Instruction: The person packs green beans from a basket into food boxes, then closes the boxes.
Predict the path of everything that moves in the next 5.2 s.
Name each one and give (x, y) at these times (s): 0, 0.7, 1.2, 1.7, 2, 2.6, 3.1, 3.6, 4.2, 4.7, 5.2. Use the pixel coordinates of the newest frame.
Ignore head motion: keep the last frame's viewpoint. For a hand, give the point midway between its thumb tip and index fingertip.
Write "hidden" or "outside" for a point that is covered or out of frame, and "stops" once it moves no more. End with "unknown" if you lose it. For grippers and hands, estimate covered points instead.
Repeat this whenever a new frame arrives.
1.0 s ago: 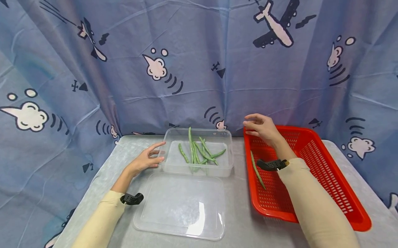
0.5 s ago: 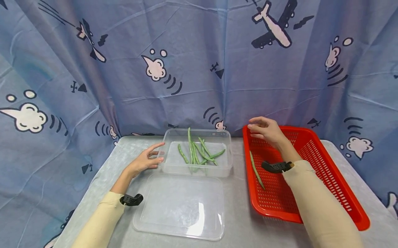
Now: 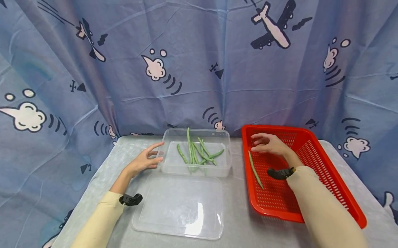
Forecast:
green bean: (254, 170) (254, 170) (255, 170) (254, 169) (260, 166) (266, 145) (255, 133) (226, 129) (204, 140) (203, 144) (203, 146)
right hand: (258, 143) (261, 150) (255, 157) (257, 156) (262, 151) (273, 129) (263, 116) (232, 112) (210, 123) (208, 129) (209, 131)

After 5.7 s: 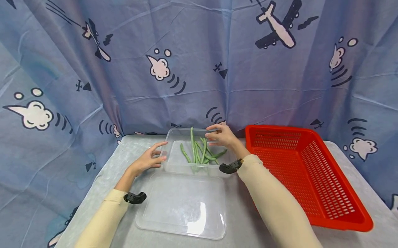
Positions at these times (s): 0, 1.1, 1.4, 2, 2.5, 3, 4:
green bean: (193, 145) (192, 144) (190, 143) (183, 148) (178, 150) stops
left hand: (174, 150) (174, 149) (174, 149) (173, 149) (173, 149) (170, 153) (161, 165)
right hand: (213, 133) (197, 139) (195, 137) (193, 141) (196, 137) (189, 134) (175, 157)

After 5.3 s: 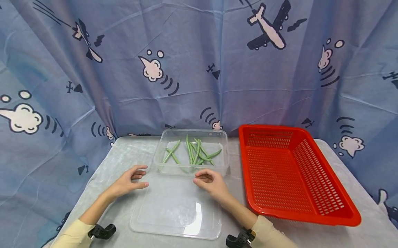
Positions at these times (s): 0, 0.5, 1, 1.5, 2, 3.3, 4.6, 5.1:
clear plastic lid: (178, 205) (178, 205) (178, 205) (178, 205) (177, 205) (145, 193) (170, 156) (181, 149)
left hand: (155, 174) (154, 175) (155, 177) (154, 182) (153, 181) (120, 163) (135, 134) (144, 131)
right hand: (201, 178) (213, 179) (219, 182) (221, 187) (220, 186) (193, 172) (217, 130) (229, 124)

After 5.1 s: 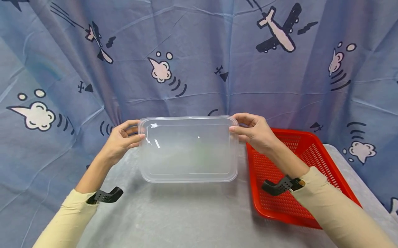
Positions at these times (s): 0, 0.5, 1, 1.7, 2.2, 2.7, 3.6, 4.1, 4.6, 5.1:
clear plastic lid: (188, 149) (196, 144) (196, 139) (199, 135) (199, 137) (199, 135) (201, 141) (198, 141) stops
left hand: (152, 131) (159, 135) (159, 133) (166, 142) (164, 142) (166, 140) (164, 145) (162, 143) stops
right hand: (237, 126) (247, 125) (250, 135) (254, 133) (249, 139) (249, 135) (249, 136) (246, 137) stops

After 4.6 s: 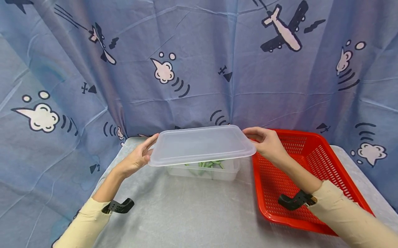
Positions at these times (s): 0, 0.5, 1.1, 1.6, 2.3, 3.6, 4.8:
clear plastic lid: (201, 145) (200, 144) (193, 143) (189, 142) (178, 140) (189, 156) (200, 153)
left hand: (161, 143) (163, 143) (161, 136) (158, 135) (148, 133) (163, 143) (175, 141)
right hand: (249, 138) (247, 139) (242, 136) (233, 133) (220, 131) (233, 151) (244, 151)

